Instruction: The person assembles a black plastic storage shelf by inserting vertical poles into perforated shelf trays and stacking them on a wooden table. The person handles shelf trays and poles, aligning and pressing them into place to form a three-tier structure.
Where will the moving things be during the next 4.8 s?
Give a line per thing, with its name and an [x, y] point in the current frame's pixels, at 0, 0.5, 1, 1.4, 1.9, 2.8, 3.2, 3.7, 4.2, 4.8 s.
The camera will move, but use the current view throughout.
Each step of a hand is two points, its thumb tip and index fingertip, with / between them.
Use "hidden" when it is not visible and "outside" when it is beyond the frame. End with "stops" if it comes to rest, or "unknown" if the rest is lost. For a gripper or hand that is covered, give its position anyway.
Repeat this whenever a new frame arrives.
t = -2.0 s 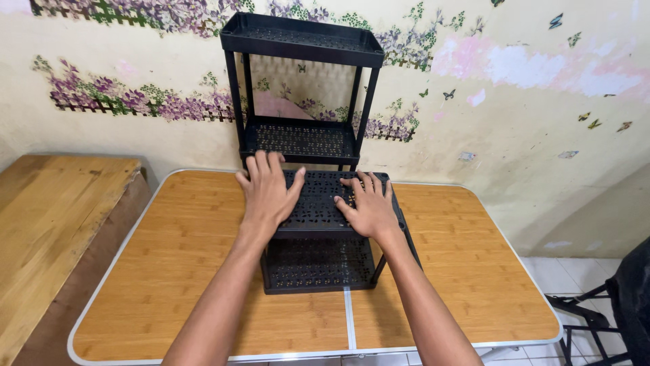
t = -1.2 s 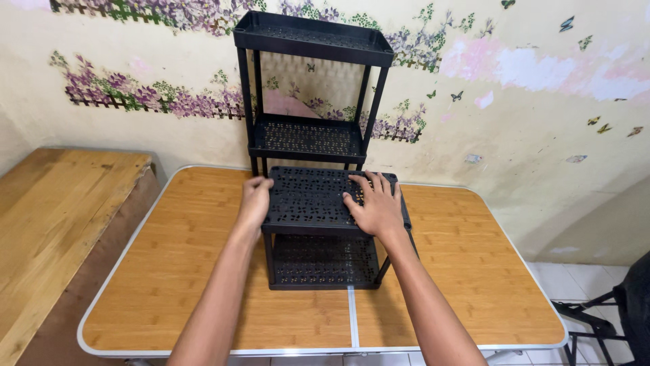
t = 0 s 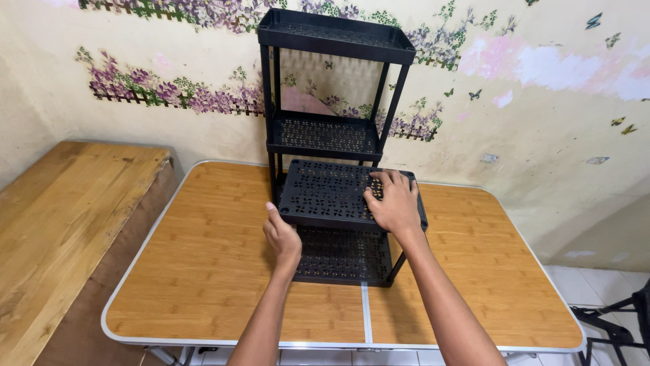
black two-tier plastic shelf unit: [343, 224] [343, 223] [343, 223] [344, 222] [342, 224] [344, 225] [343, 225] [343, 242] stops
left hand: [267, 205]/[284, 217] [269, 214]/[293, 220] [275, 211]/[286, 229] [269, 210]/[297, 225] [277, 207]/[284, 225] [319, 164]/[295, 146] [315, 177]/[296, 158] [309, 186]/[289, 175] [293, 169]/[291, 185] [294, 166]/[292, 181]
right hand: [368, 190]/[374, 175] [367, 189]/[374, 175] [367, 189]/[373, 175] [369, 189]/[374, 175] [365, 190]/[371, 175] [364, 192]/[362, 172] [367, 193]/[369, 170] [369, 192]/[376, 180] [363, 197]/[375, 181] [397, 144]/[402, 156]

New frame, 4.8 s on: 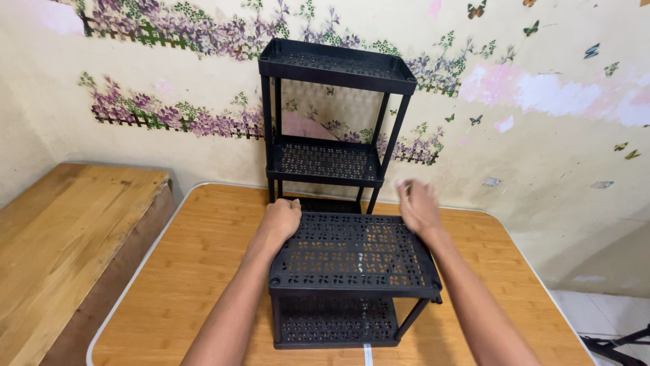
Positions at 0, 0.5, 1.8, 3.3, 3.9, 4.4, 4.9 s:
black two-tier plastic shelf unit: [345, 284] [343, 282] [340, 279] [342, 268] stops
left hand: [296, 198]/[293, 212] [297, 199]/[294, 206] [301, 198]/[295, 209] [339, 208]/[316, 217] [308, 205]/[286, 194] [308, 206]/[283, 193] [304, 205]/[278, 200]
right hand: [403, 177]/[407, 187] [389, 202]/[399, 194] [379, 231]/[386, 210] [355, 220]/[373, 201] [359, 222]/[374, 205] [361, 222]/[375, 206] [373, 220]/[401, 206]

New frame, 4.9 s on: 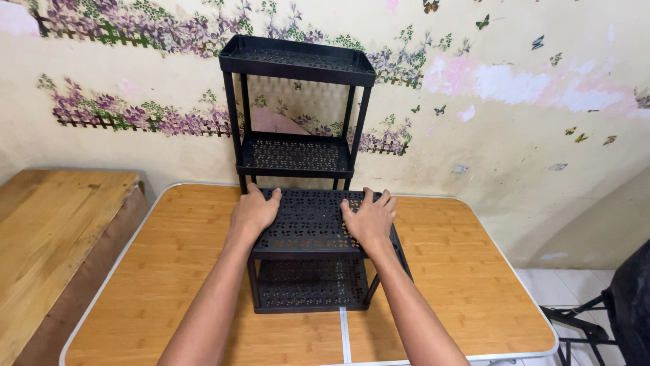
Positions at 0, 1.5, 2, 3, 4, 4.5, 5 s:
black two-tier plastic shelf unit: [315, 251] [326, 280] [315, 253] [310, 264] stops
left hand: [277, 191]/[252, 189] [251, 257]/[251, 240] [259, 213]/[251, 226] [230, 234]/[236, 247] [288, 212]/[265, 189] [287, 213]/[266, 189] [286, 204]/[267, 197]
right hand: [344, 202]/[370, 189] [396, 241]/[380, 254] [370, 279]/[361, 253] [351, 213]/[377, 200] [348, 223]/[357, 195] stops

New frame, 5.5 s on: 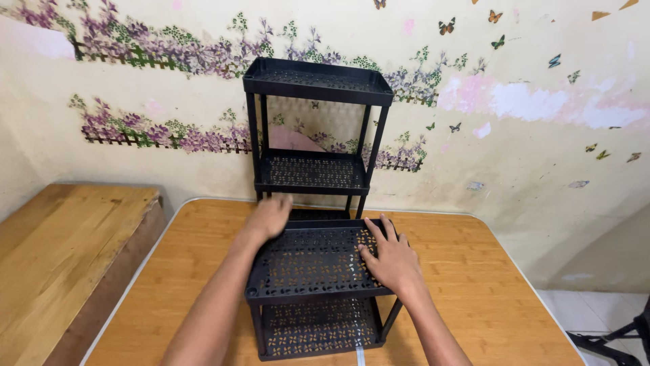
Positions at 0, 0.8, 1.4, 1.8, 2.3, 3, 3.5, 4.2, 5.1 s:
left hand: [295, 188]/[291, 195] [297, 207]/[285, 228] [299, 207]/[288, 227] [302, 209]/[290, 228] [295, 218]/[282, 212] [297, 256]/[281, 236] [288, 220]/[273, 204] [278, 240]/[257, 212] [257, 225]/[243, 216]
right hand: [362, 247]/[369, 218] [362, 201]/[363, 206] [367, 203]/[362, 206] [359, 248]/[372, 226] [357, 252]/[382, 224] [363, 247]/[374, 229] [366, 251]/[374, 234] [373, 236]/[402, 214] [382, 241]/[402, 214]

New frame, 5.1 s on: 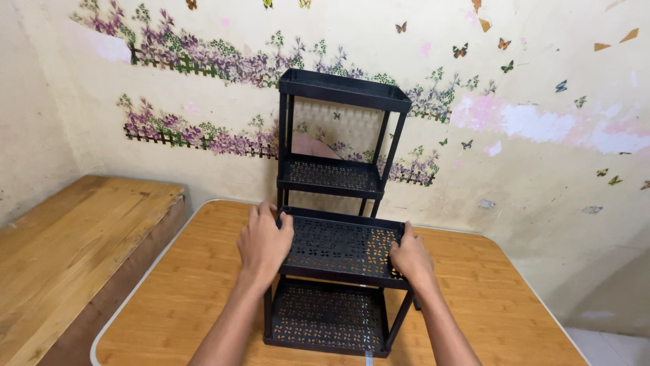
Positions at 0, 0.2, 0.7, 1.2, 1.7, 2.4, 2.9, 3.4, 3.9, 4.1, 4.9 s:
black plastic pole: hidden hidden hidden [428, 292] [428, 292] [428, 292] [428, 292] [425, 290] [429, 299] [432, 291] [451, 163]
left hand: [284, 215]/[271, 208] [288, 230]/[271, 224] [298, 234]/[282, 222] [285, 231]/[274, 227] [375, 238]/[376, 231] [434, 330]/[435, 304] [427, 330]/[428, 306] [425, 329]/[417, 302] [423, 336]/[415, 304] [425, 339]/[415, 306] [471, 217]/[448, 182]
right hand: [394, 245]/[414, 222] [390, 244]/[410, 219] [384, 245]/[406, 220] [390, 243]/[406, 220] [423, 245]/[416, 235] [437, 330]/[440, 313] [436, 316]/[440, 315] [434, 322]/[441, 316] [436, 322]/[434, 330] [440, 320]/[434, 324] [452, 231]/[449, 216]

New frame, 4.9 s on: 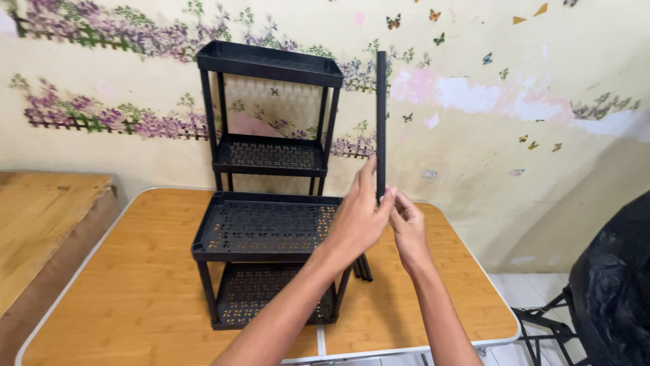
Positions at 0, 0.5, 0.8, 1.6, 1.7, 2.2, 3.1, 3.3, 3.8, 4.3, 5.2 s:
black two-tier plastic shelf unit: [273, 260] [283, 263] [286, 261] [290, 251] stops
black plastic pole: [381, 132] [264, 157] [247, 162] [212, 173] [214, 172] [218, 172] [209, 175] [214, 177] [208, 171] [211, 177] [209, 178]
left hand: [394, 185]/[371, 151] [274, 163]/[274, 148] [257, 169]/[258, 161] [223, 153]/[216, 183] [222, 152]/[216, 184] [227, 153]/[220, 181] [222, 163]/[203, 186] [220, 148]/[218, 169] [190, 94]/[211, 133] [194, 101]/[199, 136] [192, 96]/[195, 136]
right hand: [385, 201]/[383, 187] [273, 268]/[279, 225] [276, 265]/[278, 239] [284, 255]/[287, 231] [284, 255]/[288, 231] [283, 257]/[288, 231] [287, 259]/[289, 232] [285, 260]/[285, 231] [283, 259]/[284, 231] [281, 234]/[290, 216] [285, 234]/[290, 216]

